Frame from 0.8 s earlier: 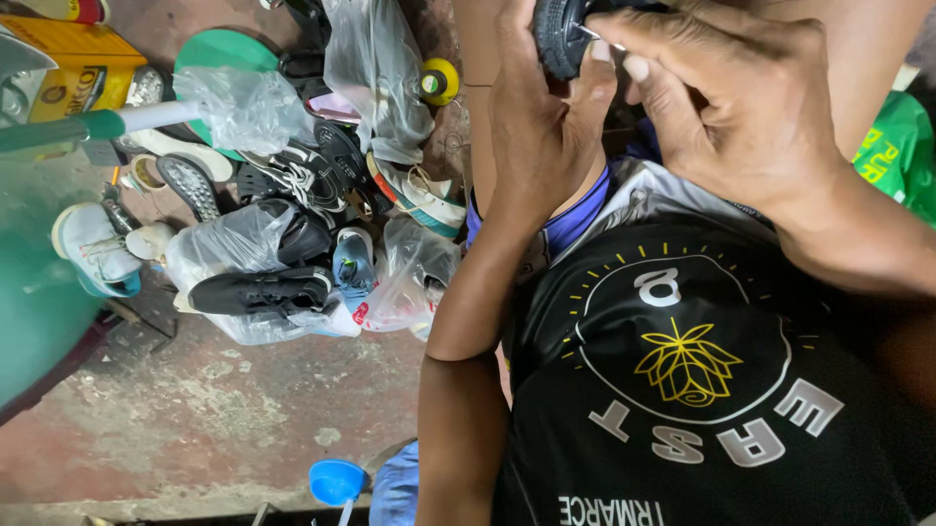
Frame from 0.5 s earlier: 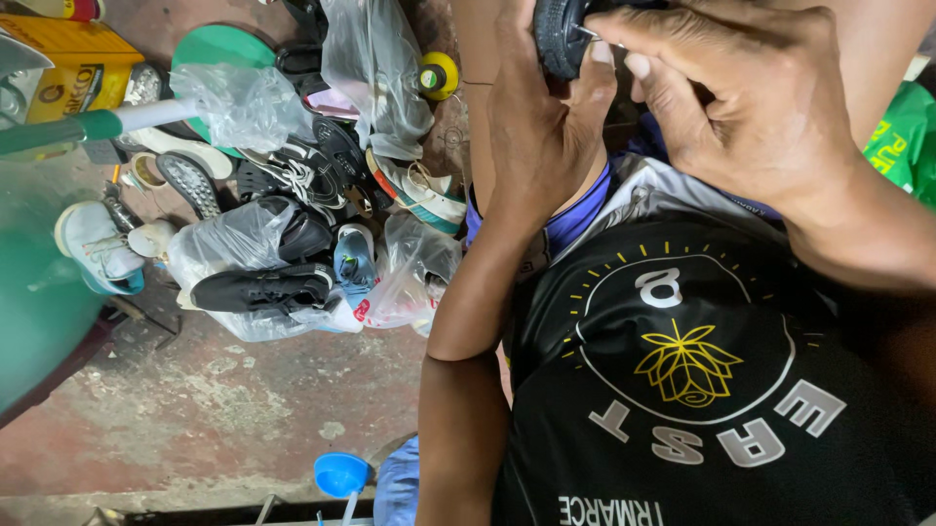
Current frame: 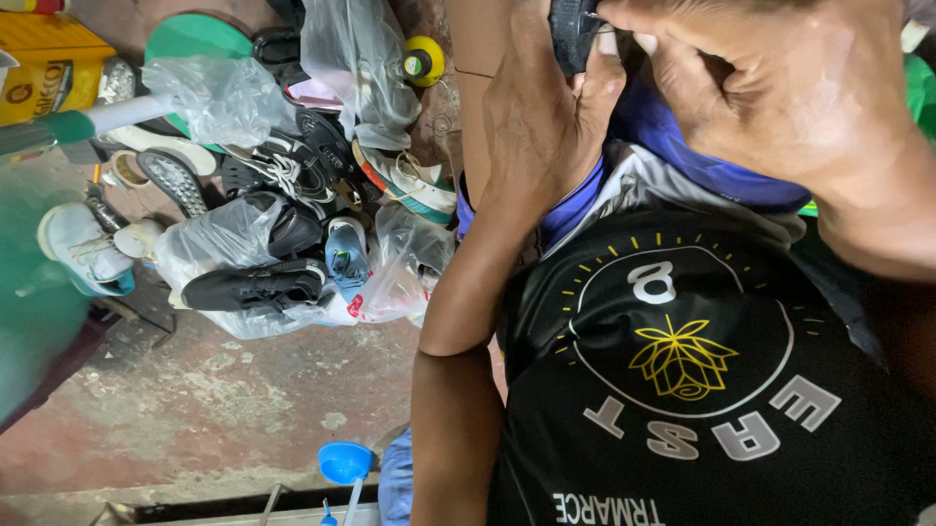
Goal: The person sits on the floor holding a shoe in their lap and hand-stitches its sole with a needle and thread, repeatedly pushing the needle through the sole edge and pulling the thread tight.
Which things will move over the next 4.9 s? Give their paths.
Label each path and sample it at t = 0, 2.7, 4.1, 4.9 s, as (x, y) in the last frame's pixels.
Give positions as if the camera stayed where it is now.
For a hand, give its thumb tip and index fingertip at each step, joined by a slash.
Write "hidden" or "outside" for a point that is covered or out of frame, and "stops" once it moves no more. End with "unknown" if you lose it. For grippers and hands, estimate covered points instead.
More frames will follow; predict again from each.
black sandal: (573, 29) (629, 44) (659, 64) (702, 65)
stitching awl: (603, 19) hidden hidden (749, 55)
black thread: (472, 73) hidden hidden (566, 128)
left hand: (612, 43)/outside (630, 102)/outside (666, 121)/(642, 17) (497, 150)/(495, 155)
right hand: (668, 41)/(634, 12) (700, 48)/(726, 22) (719, 76)/(768, 70) (763, 46)/(773, 47)

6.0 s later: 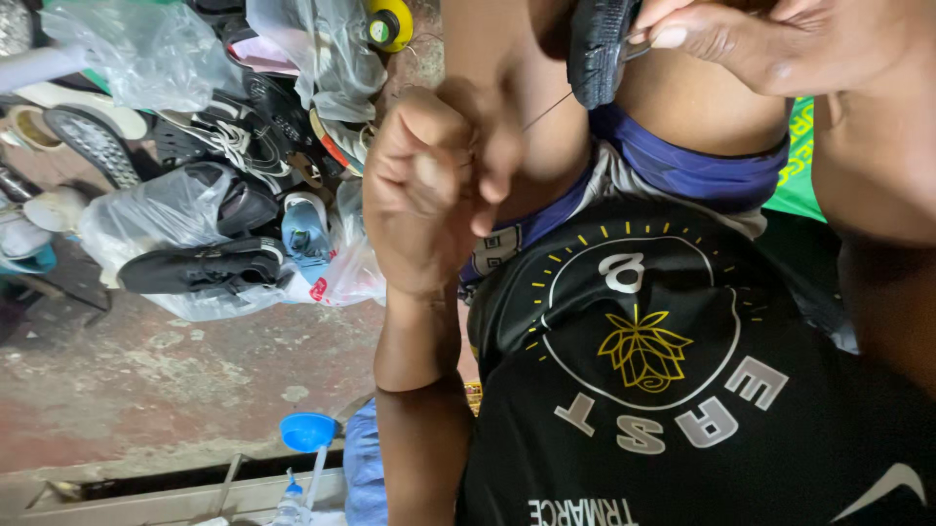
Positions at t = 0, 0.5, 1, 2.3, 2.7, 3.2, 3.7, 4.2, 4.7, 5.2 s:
black sandal: (598, 50) (589, 55) (613, 65) (605, 63) (625, 13) (564, 36) (579, 35) (604, 56) (588, 18) (596, 18)
stitching awl: (636, 47) (619, 48) hidden hidden hidden (677, 82) (713, 60) (801, 34) (878, 130) hidden
black thread: (544, 113) (558, 78) (579, 65) (442, 102) (702, 78) (553, 56) (543, 46) (466, 54) (694, 73) (643, 92)
left hand: (441, 159)/(461, 169) (532, 71)/(540, 67) (580, 85)/(569, 44) (638, 95)/(600, 28) (621, 114)/(664, 63) (510, 35)/(501, 1) (463, 32)/outside (607, 78)/(615, 3) (621, 91)/outside (650, 134)/(646, 24)
right hand: (676, 40)/(656, 43) (667, 44)/(642, 42) (663, 64)/(675, 42) (719, 113)/(754, 97) (697, 127)/(727, 97) (612, 78)/(624, 48) (665, 68)/(662, 72) (732, 79)/(706, 78) (747, 147)/(732, 143) (692, 88)/(691, 69)

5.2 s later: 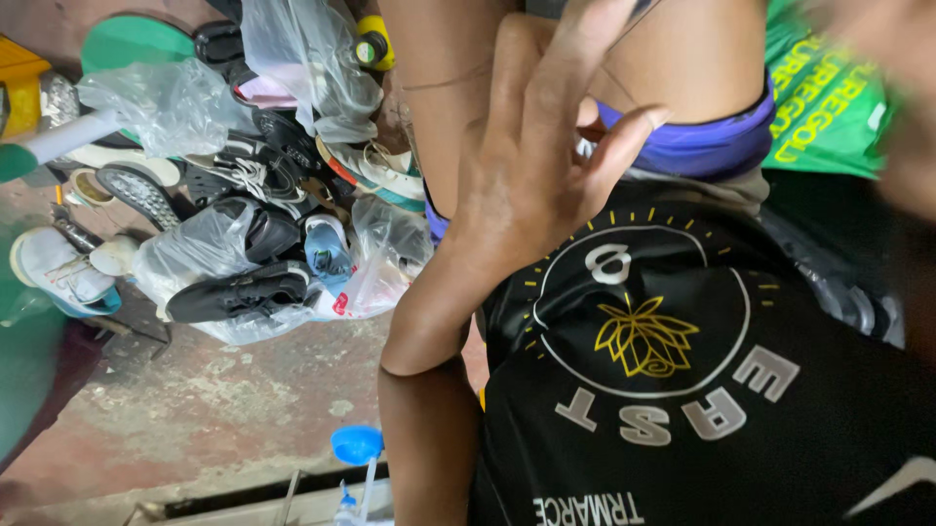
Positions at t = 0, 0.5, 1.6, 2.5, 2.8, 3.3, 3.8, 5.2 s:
black sandal: (563, 15) (571, 47) (550, 48) (560, 43) (562, 43) (567, 44) (586, 38) (567, 49)
stitching awl: hidden hidden (622, 49) (654, 57) (697, 41) (689, 39) outside (734, 53)
black thread: (622, 80) (617, 98) (426, 104) (403, 67) (495, 87) (522, 48) hidden (605, 50)
left hand: (639, 121)/(600, 15) (645, 119)/(553, 9) (351, 114)/(330, 191) (531, 75)/(505, 95) (549, 59)/(475, 117) (512, 51)/(472, 114) (541, 70)/(523, 53) (568, 72)/(513, 67)
right hand: (676, 68)/(672, 48) (695, 98)/(678, 55) (542, 99)/(551, 41) (580, 121)/(627, 60) (646, 112)/(697, 48) (598, 94)/(623, 34) (709, 36)/(717, 27) (705, 16)/(691, 56)

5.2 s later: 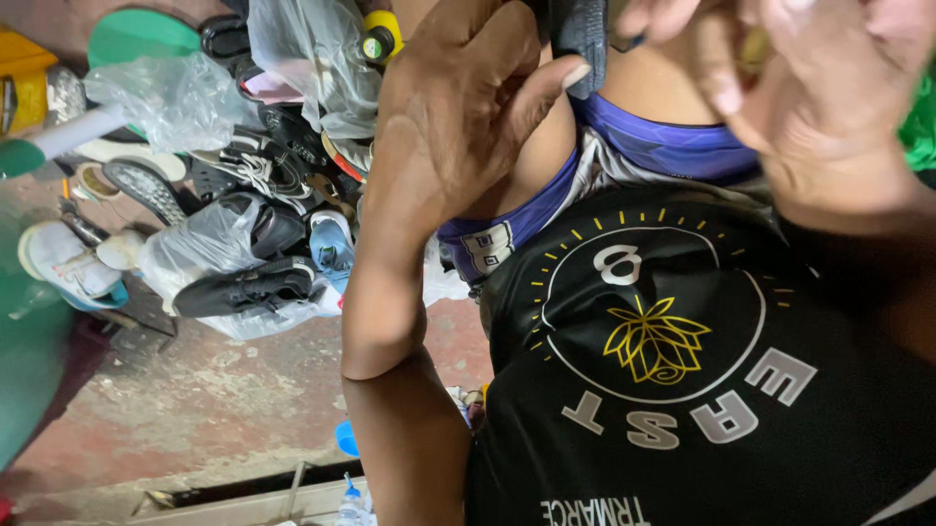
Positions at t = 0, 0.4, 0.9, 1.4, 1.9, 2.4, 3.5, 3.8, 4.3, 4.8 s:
black sandal: (581, 44) (611, 37) (603, 28) (559, 29) outside outside outside outside outside outside
stitching awl: (752, 48) (750, 47) (749, 46) (747, 45) (667, 31) (567, 14) outside outside hidden hidden
black thread: (622, 47) (441, 46) (439, 38) (409, 36) (409, 36) (409, 36) (409, 36) (409, 36) (423, 21) (435, 7)
left hand: (581, 67)/(525, 63) (632, 90)/(590, 72) (634, 97)/(551, 103) (582, 58)/outside (565, 4)/outside (563, 16)/outside (598, 29)/outside (598, 25)/outside (580, 56)/outside (632, 56)/outside
right hand: (723, 9)/(707, 51) outside/(663, 21) outside/(657, 17) outside/(700, 12) outside (610, 17)/outside outside outside outside outside

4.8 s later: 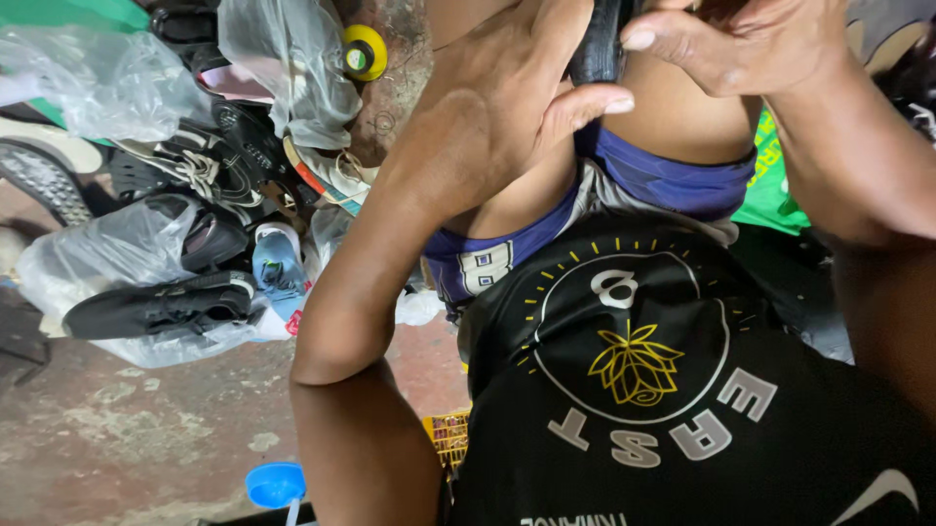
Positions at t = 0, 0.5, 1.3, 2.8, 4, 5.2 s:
black sandal: (600, 41) (610, 47) (606, 68) (606, 78) (584, 80) (575, 87)
black thread: (465, 35) (478, 32) (478, 43) (567, 121) (468, 65) (463, 70)
left hand: (619, 109)/outside (627, 113)/outside (616, 134)/(584, 22) (568, 134)/(535, 131) (611, 119)/(577, 12) (603, 138)/(566, 41)
right hand: (646, 36)/(665, 37) (657, 52)/(663, 51) (639, 82)/(654, 82) (660, 72)/(653, 74) (620, 108)/(678, 89) (654, 95)/(617, 96)

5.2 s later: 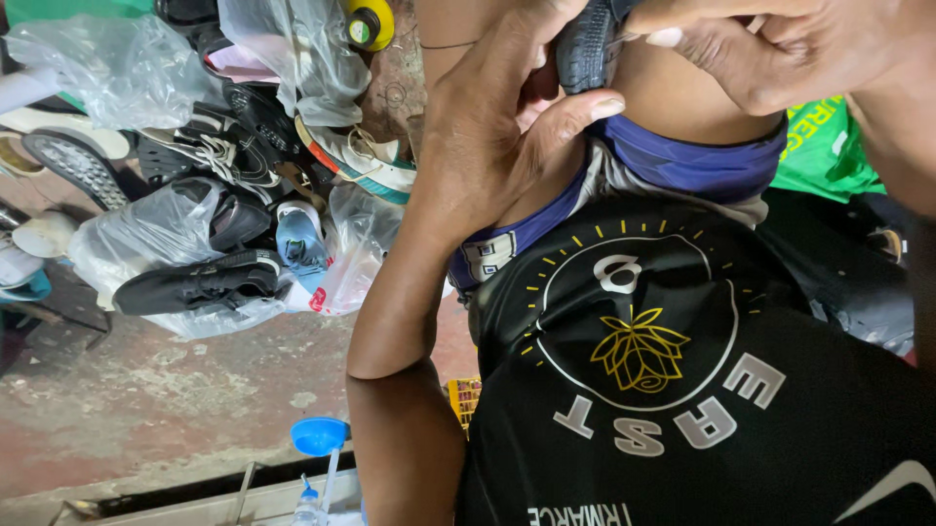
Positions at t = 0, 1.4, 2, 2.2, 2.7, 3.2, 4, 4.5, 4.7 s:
black sandal: (588, 47) (571, 39) (574, 42) (571, 41) (566, 37) (555, 36) (541, 28) (568, 27) (552, 30)
stitching awl: (629, 37) (654, 12) (652, 21) (641, 21) (613, 22) (585, 23) (620, 16) (604, 20) (583, 31)
black thread: (450, 45) (439, 43) (533, 95) (443, 43) (439, 47) hidden hidden (517, 59) (514, 85)
left hand: (615, 107)/outside (601, 97)/outside (604, 109)/(514, 7) (609, 85)/outside (596, 93)/(533, 12) (512, 72)/(438, 13) (530, 91)/(489, 31) (517, 123)/(477, 46) (494, 109)/(482, 111)
right hand: (683, 47)/(640, 51) (623, 44)/(623, 44) (618, 48)/(637, 24) (631, 55)/(639, 40) (611, 32)/(652, 52) (599, 25)/(615, 46) (581, 14)/(606, 40) (627, 17)/(614, 27) (618, 17)/(601, 23)

